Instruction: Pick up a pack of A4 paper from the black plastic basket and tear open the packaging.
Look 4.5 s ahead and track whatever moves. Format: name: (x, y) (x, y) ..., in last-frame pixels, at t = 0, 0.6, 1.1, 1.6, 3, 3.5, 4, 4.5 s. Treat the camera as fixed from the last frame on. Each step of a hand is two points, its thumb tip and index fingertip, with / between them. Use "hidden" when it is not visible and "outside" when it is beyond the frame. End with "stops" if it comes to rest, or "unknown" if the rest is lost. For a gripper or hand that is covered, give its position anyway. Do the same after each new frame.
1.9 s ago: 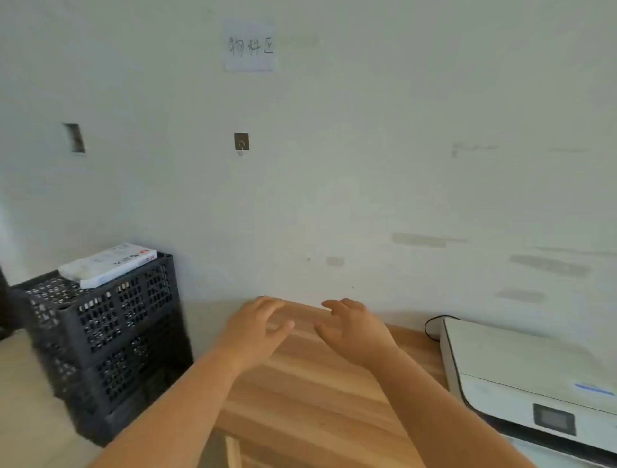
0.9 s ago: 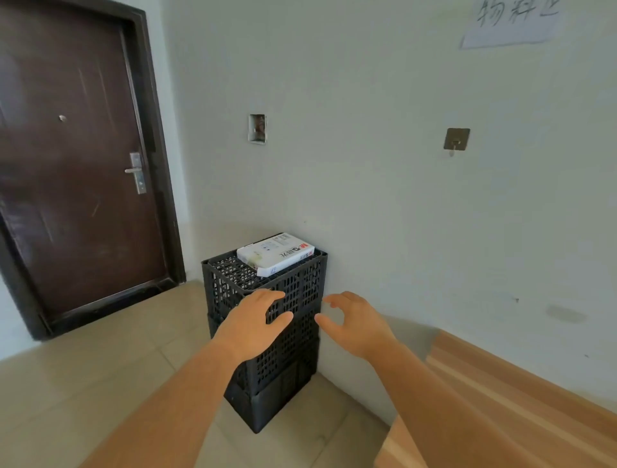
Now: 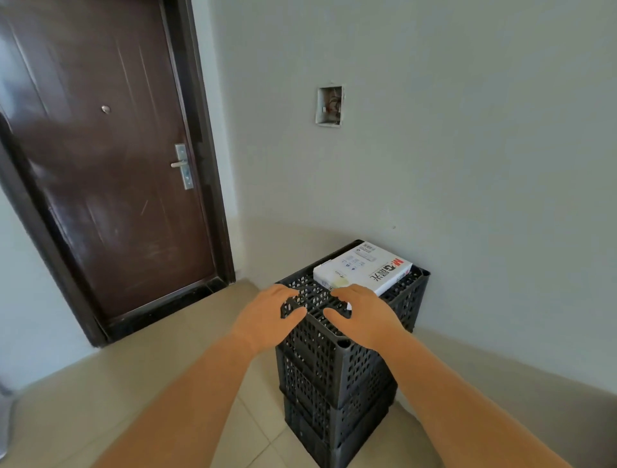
left hand: (305, 306)/(299, 289) (286, 269)/(290, 261) (313, 256)/(318, 250) (327, 269)/(335, 266) (328, 264)/(334, 262) (331, 277)/(340, 269) (334, 288)/(344, 275) (331, 295)/(343, 278)
right hand: (326, 307)/(332, 290) (301, 269)/(314, 263) (323, 259)/(335, 256) (331, 276)/(344, 275) (328, 286)/(328, 287) (340, 286)/(348, 286) (343, 296)/(363, 287) (353, 309)/(370, 292)

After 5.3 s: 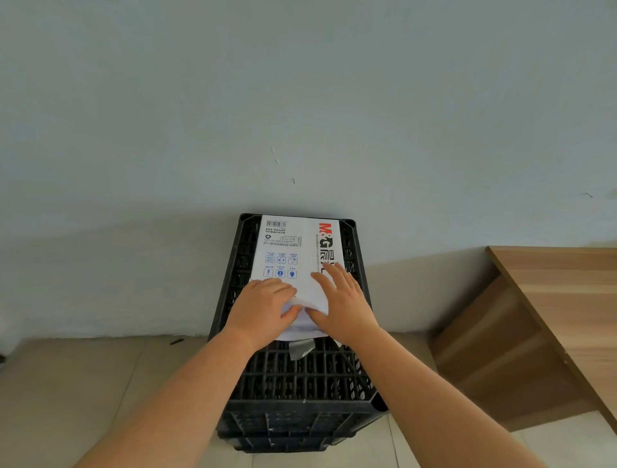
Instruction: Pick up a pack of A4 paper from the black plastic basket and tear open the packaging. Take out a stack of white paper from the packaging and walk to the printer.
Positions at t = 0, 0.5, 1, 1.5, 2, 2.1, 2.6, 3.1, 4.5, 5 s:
stack of white paper: hidden hidden hidden hidden hidden hidden hidden (293, 352) (295, 396) (293, 420)
left hand: (298, 306)/(293, 294) (301, 335)/(296, 324) (289, 310)/(288, 302) (287, 310)/(291, 308) (267, 344)/(280, 330) (269, 347)/(282, 332) (272, 367)/(284, 347) (286, 356)/(289, 354) (244, 394)/(240, 375) (240, 450)/(243, 414)
right hand: (306, 305)/(314, 270) (309, 297)/(321, 263) (310, 299)/(322, 262) (311, 301)/(323, 263) (309, 308)/(320, 268) (309, 310)/(319, 270) (310, 329)/(314, 285) (306, 354)/(312, 316) (354, 415)/(348, 399) (357, 460)/(347, 425)

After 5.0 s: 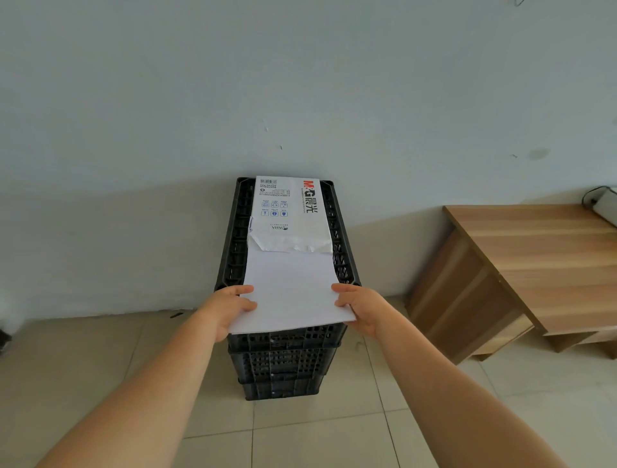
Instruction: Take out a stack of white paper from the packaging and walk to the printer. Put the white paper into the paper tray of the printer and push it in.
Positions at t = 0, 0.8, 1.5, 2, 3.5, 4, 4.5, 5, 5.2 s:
stack of white paper: (291, 288) (344, 287) (574, 238) outside outside outside outside outside outside
left hand: (255, 307)/(255, 290) (295, 321)/(291, 285) (537, 249)/(525, 218) outside outside outside outside outside outside
right hand: (336, 306)/(328, 290) (406, 303)/(395, 277) outside outside outside outside outside outside outside

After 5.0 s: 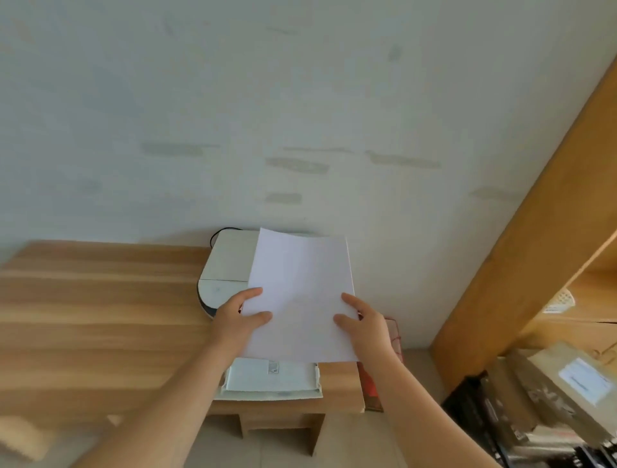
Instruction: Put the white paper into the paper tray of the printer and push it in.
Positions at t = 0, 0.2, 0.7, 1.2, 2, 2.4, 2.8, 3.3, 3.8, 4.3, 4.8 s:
stack of white paper: (301, 295) (289, 302) (276, 341) (270, 371) (271, 376) (273, 363) (273, 359) (272, 354) (273, 351) (272, 346) (271, 346)
left hand: (272, 313)/(263, 288) (260, 319)/(251, 296) (248, 356)/(241, 335) (242, 389)/(235, 367) (244, 400)/(237, 380) (248, 380)/(241, 364) (240, 368)/(239, 356) (240, 361)/(239, 346) (235, 359)/(236, 344) (237, 344)/(239, 330) (250, 347)/(250, 336)
right hand: (340, 314)/(344, 294) (324, 317)/(327, 298) (311, 353)/(315, 335) (305, 388)/(309, 373) (308, 391)/(310, 377) (307, 374)/(306, 364) (307, 365)/(306, 356) (306, 359)/(306, 348) (305, 354)/(305, 345) (305, 342)/(304, 333) (290, 347)/(294, 337)

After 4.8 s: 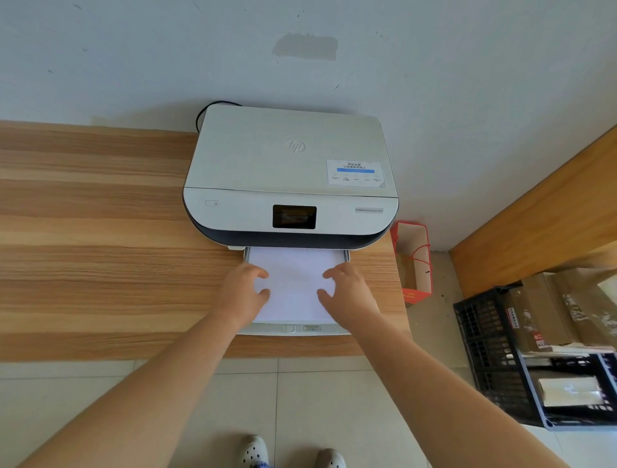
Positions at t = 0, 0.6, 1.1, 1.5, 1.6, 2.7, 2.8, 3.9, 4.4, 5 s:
left hand: (267, 285)/(266, 270) (273, 321)/(284, 286) (273, 341)/(285, 298) (271, 336)/(282, 297) (271, 336)/(281, 299) (273, 337)/(290, 295) (272, 336)/(289, 297) (252, 272)/(240, 280) (245, 273)/(242, 286) (247, 275)/(243, 285)
right hand: (321, 286)/(324, 271) (312, 325)/(304, 281) (312, 341)/(305, 293) (315, 339)/(310, 296) (315, 339)/(310, 298) (312, 341)/(307, 292) (312, 341)/(307, 292) (353, 279)/(355, 290) (364, 292)/(357, 283) (347, 278)/(351, 286)

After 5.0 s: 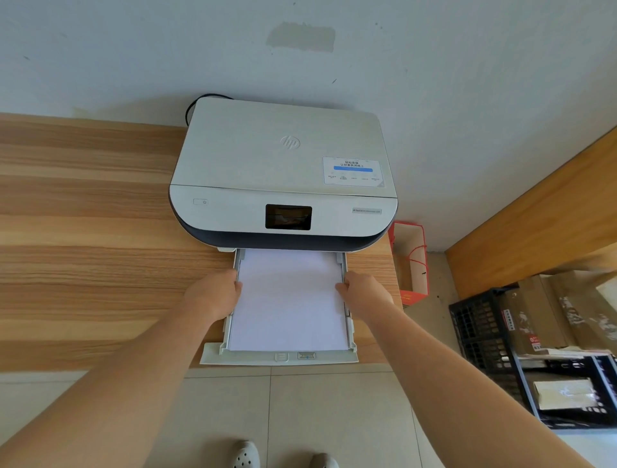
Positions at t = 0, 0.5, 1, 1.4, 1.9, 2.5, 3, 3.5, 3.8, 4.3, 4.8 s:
stack of white paper: (289, 298) (289, 298) (289, 298) (289, 298) (289, 298) (289, 298) (289, 297) (288, 283) (290, 274) (288, 262) (289, 257)
printer paper tray: (288, 307) (289, 307) (288, 307) (289, 307) (290, 308) (290, 308) (289, 302) (288, 288) (290, 279) (288, 267) (289, 260)
left hand: (238, 278)/(234, 289) (239, 278)/(234, 289) (239, 279)/(236, 289) (239, 279)/(236, 281) (259, 302)/(246, 288) (262, 375)/(260, 321) (263, 353)/(257, 303) (268, 317)/(258, 262) (268, 302)/(259, 245) (265, 275)/(255, 224) (260, 264)/(254, 221)
right hand: (343, 282)/(347, 290) (343, 282)/(345, 289) (353, 289)/(347, 288) (355, 292)/(349, 285) (325, 301)/(335, 296) (310, 370)/(315, 320) (310, 350)/(312, 299) (308, 317)/(317, 261) (310, 300)/(322, 241) (313, 272)/(320, 218) (315, 263)/(320, 211)

